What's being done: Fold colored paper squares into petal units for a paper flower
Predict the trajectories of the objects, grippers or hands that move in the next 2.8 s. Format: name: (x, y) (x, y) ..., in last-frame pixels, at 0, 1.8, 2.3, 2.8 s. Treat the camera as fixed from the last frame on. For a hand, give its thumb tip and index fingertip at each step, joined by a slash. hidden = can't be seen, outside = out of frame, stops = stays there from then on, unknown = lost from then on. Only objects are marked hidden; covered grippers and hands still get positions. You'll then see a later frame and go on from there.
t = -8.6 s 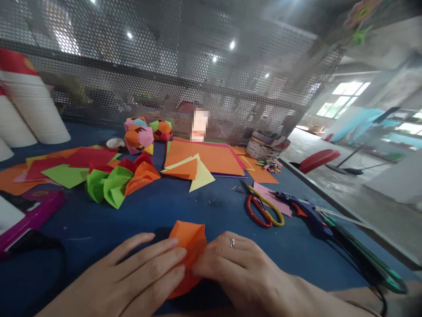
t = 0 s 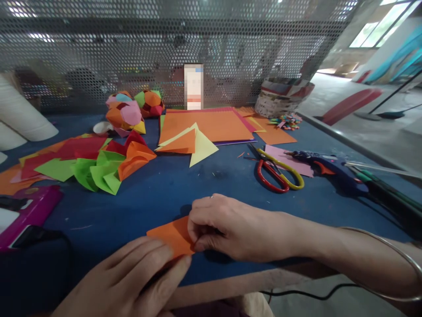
folded orange paper: (173, 240) (174, 245) (182, 250) (184, 260)
right hand: (196, 248)/(201, 250) (181, 268)/(181, 224) (200, 218)/(192, 234) (210, 228)/(194, 251)

